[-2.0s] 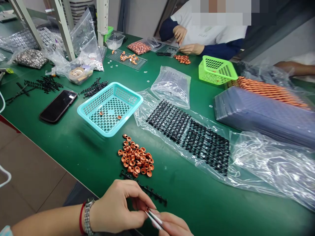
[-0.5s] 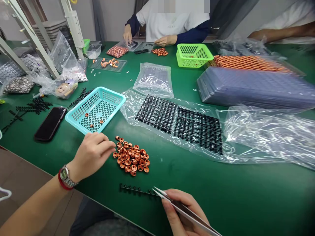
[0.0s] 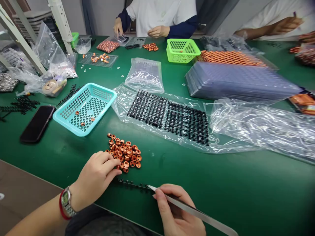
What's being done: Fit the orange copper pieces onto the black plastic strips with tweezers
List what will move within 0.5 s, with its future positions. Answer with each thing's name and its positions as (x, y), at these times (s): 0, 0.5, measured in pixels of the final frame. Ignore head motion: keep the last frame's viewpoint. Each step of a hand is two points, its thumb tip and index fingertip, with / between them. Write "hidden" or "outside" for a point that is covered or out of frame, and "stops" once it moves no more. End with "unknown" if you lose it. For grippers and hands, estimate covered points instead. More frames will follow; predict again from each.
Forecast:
orange copper piece: (120, 167) (132, 186)
left hand: (119, 166)/(121, 167) (131, 185)/(137, 184)

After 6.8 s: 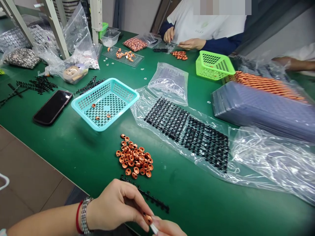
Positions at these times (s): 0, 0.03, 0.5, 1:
orange copper piece: (148, 218) (148, 219) (99, 111) (99, 111)
left hand: outside/(151, 219) outside/(152, 220) (108, 121)/(112, 108) (127, 170)/(129, 176)

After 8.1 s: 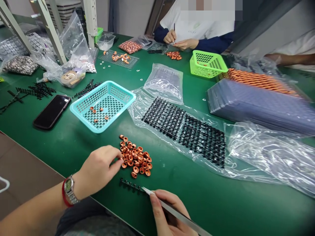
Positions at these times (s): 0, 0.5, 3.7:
orange copper piece: (120, 156) (137, 202) (145, 208)
left hand: (119, 161)/(121, 164) (137, 197)/(138, 203) (154, 228)/(151, 208)

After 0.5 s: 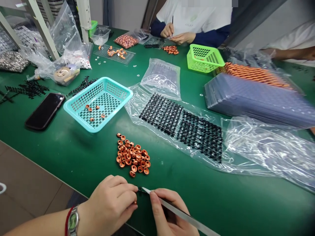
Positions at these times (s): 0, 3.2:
black plastic strip: (140, 190) (139, 197)
orange copper piece: (135, 203) (143, 209)
left hand: (135, 197)/(136, 204) (153, 230)/(149, 209)

